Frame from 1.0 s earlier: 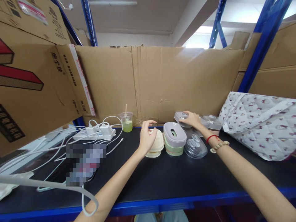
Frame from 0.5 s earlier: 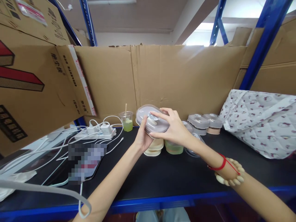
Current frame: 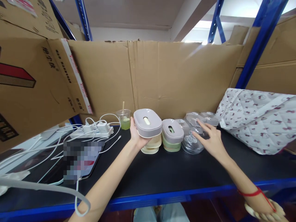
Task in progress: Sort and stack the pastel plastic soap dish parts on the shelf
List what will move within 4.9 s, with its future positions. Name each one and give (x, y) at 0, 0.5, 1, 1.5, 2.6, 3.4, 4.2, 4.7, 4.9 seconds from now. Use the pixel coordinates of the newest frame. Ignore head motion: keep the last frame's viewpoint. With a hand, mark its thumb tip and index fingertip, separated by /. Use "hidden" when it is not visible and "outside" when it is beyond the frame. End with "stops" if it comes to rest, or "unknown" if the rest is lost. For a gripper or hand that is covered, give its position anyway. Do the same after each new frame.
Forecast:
clear soap dish lid: (194, 134) (191, 136) (191, 143) (192, 141) (190, 136) (191, 140) stops
lilac slotted soap tray: (148, 122) (152, 122) (147, 119) (147, 118) (150, 121) (169, 102) (173, 127) stops
cream soap dish base: (147, 128) (150, 127) hidden hidden hidden (141, 120) (151, 134) (152, 137) (152, 137)
left hand: (133, 116)/(151, 113) (139, 113)/(151, 112) (139, 110)/(146, 113) (137, 110)/(145, 112) (138, 112)/(151, 113) (129, 111)/(146, 108) (146, 129)/(146, 124) (144, 125)/(145, 119) (144, 125)/(145, 120)
right hand: (192, 131)/(194, 121) (191, 132)/(190, 124) (178, 132)/(187, 124) (186, 146)/(189, 132) (183, 142)/(189, 123) (166, 110)/(168, 106) (173, 114)/(177, 113) unknown

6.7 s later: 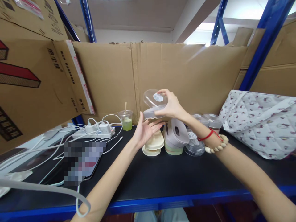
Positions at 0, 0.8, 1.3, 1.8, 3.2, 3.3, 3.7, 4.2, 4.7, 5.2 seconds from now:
lilac slotted soap tray: (179, 131) (179, 131) (174, 131) (173, 129) (171, 136) stops
clear soap dish lid: (155, 99) (194, 135) (196, 136) stops
lilac slotted soap tray: (155, 112) (152, 119) (146, 117) (144, 116) (171, 124) (171, 124) (172, 125) (175, 126) stops
cream soap dish base: hidden (152, 124) (146, 122) (144, 121) (149, 130) (150, 131) (153, 136) stops
clear soap dish lid: (200, 118) (200, 118) (200, 118) (200, 118) (200, 118) (200, 118) (200, 118) (199, 119) (201, 115) (164, 119)
lilac slotted soap tray: (201, 123) (201, 123) (201, 123) (201, 123) (201, 123) (201, 123) (201, 123) (197, 122) (200, 118) (163, 125)
left hand: (142, 112)/(155, 116) (140, 117)/(149, 115) (134, 116)/(143, 114) (131, 114)/(143, 113) (142, 123)/(143, 120) (142, 125)/(145, 121) (145, 130)/(148, 124) (147, 124)/(149, 120) (150, 120)/(149, 118) (166, 131)/(168, 125)
right hand: (155, 114)/(156, 96) (185, 144)/(189, 131) (170, 145)/(172, 126) (169, 139)/(170, 131) (162, 132)/(171, 127) (161, 131)/(171, 127) (163, 133)/(172, 128) (196, 122)/(201, 114) (196, 120)/(201, 113) (170, 143)/(178, 120)

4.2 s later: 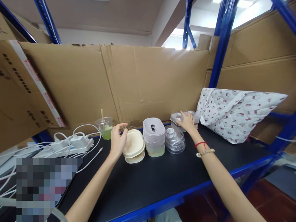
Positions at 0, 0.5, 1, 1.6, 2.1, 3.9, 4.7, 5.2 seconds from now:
clear soap dish lid: (178, 117) (180, 113) (138, 124) (175, 123) (174, 134) (173, 138) stops
lilac slotted soap tray: (177, 121) (179, 117) (137, 130) (125, 124) (126, 124) (152, 124) (155, 124) (155, 124)
cream soap dish base: hidden hidden (136, 134) (125, 127) (127, 127) (131, 138) (135, 139) (135, 139)
left hand: (125, 130)/(127, 126) (127, 126)/(126, 124) (137, 137)/(146, 129) (121, 124)/(129, 123) (125, 124)/(129, 123) (126, 137)/(124, 129) (133, 131)/(133, 126) (128, 129)/(129, 125)
right hand: (176, 120)/(180, 112) (176, 119)/(179, 112) (145, 148)/(150, 123) (168, 125)/(172, 117) (168, 140)/(172, 127) (148, 121)/(152, 117) (176, 125)/(177, 120) (177, 128)/(178, 122)

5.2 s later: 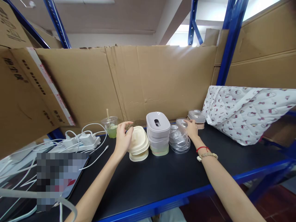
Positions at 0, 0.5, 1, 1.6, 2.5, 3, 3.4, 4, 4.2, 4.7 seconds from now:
clear soap dish lid: (183, 124) (187, 99) (136, 129) (180, 123) (178, 137) stops
lilac slotted soap tray: (184, 128) (182, 102) (133, 132) (121, 124) (127, 126) (156, 115) (154, 119) (163, 127) (165, 131) (157, 112)
cream soap dish base: hidden hidden (131, 134) (121, 129) (122, 126) (123, 125) (137, 135) (133, 137) stops
left hand: (131, 128)/(132, 124) (131, 123)/(129, 119) (125, 149)/(137, 127) (99, 130)/(126, 115) unknown
right hand: (181, 128)/(182, 121) (186, 107)/(190, 98) (142, 157)/(141, 131) (174, 120)/(178, 116) (127, 154)/(122, 121) (146, 121)/(155, 114) (146, 118)/(156, 113) (178, 121)/(178, 112) (167, 137)/(166, 124) (160, 117)/(158, 107)

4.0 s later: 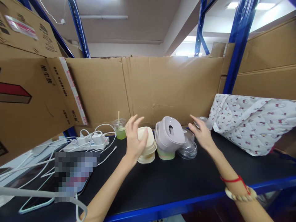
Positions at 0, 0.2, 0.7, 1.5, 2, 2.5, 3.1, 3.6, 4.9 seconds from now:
lilac slotted soap tray: (166, 139) (164, 131) (168, 127) (166, 132) (166, 132) (166, 132) hidden hidden hidden
lilac slotted soap tray: (172, 131) (174, 135) (166, 117) (164, 122) (164, 122) (164, 122) (164, 122) (164, 122) hidden
clear soap dish lid: (205, 122) (205, 122) (205, 122) (201, 122) (201, 122) (214, 124) (195, 130) (186, 136) (188, 140)
lilac slotted soap tray: (207, 126) (207, 126) (207, 126) (201, 125) (201, 125) (211, 129) (158, 193) (155, 204) (163, 118)
cream soap dish base: hidden hidden hidden hidden hidden hidden (158, 201) (154, 213) hidden
left hand: (148, 131)/(146, 121) (172, 154)/(171, 135) (170, 134)/(164, 122) (164, 198)/(171, 186) outside unknown
right hand: (187, 126)/(187, 118) (176, 140)/(175, 128) (170, 121)/(168, 112) (197, 126)/(197, 118) (200, 127)/(203, 120) (216, 134)/(216, 124) (200, 149)/(192, 131) (176, 138)/(183, 129) (153, 119)/(167, 121)

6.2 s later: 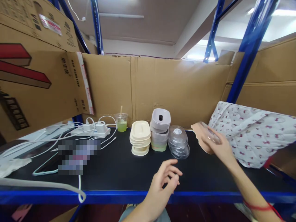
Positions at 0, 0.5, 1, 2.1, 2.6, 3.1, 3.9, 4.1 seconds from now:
clear soap dish lid: (208, 133) (179, 147) (177, 134) (167, 141) stops
pink slotted soap tray: (204, 138) (151, 181) (137, 187) (140, 152) (160, 107) (160, 116) (163, 116) (163, 116)
cream soap dish base: hidden (150, 183) (136, 187) (137, 158) (124, 118) (137, 125) stops
left hand: (177, 176)/(178, 164) (131, 181)/(159, 168) (117, 177)/(141, 168) (122, 152)/(143, 141) (122, 113)/(124, 113) (135, 126)/(133, 123) (139, 163)/(126, 140) (147, 154)/(126, 128)
right hand: (200, 137)/(203, 130) (174, 159)/(174, 135) (167, 138)/(174, 127) (141, 171)/(141, 141) (152, 110)/(160, 106) (150, 115)/(158, 114) (169, 155)/(187, 133) (165, 153)/(180, 130)

